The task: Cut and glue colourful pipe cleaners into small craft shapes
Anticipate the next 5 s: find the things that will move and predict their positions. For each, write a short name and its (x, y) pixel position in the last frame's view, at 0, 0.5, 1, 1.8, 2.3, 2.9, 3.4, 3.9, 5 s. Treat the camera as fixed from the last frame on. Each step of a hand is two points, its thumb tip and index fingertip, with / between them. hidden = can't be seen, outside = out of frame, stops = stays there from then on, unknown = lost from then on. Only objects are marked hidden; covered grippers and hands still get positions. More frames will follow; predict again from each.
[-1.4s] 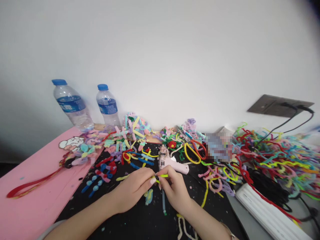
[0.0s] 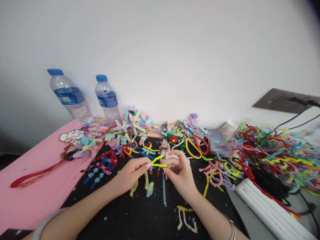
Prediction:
neon yellow pipe cleaner: (157, 163) (157, 176) (158, 180) (158, 171) (159, 172) (157, 165) (156, 168) (157, 177) (160, 169)
left hand: (151, 163)/(148, 174) (155, 175)/(149, 187) (156, 182)/(149, 193) (155, 170)/(152, 181) (154, 173)/(153, 181) (150, 167)/(150, 175) (151, 166)/(148, 176) (155, 170)/(150, 182) (157, 173)/(156, 182)
right hand: (162, 168)/(168, 157) (161, 169)/(160, 173) (160, 170)/(160, 174) (160, 169)/(160, 175) (160, 168)/(162, 175) (161, 170)/(162, 179) (165, 172)/(158, 172) (160, 176)/(154, 171) (161, 166)/(165, 174)

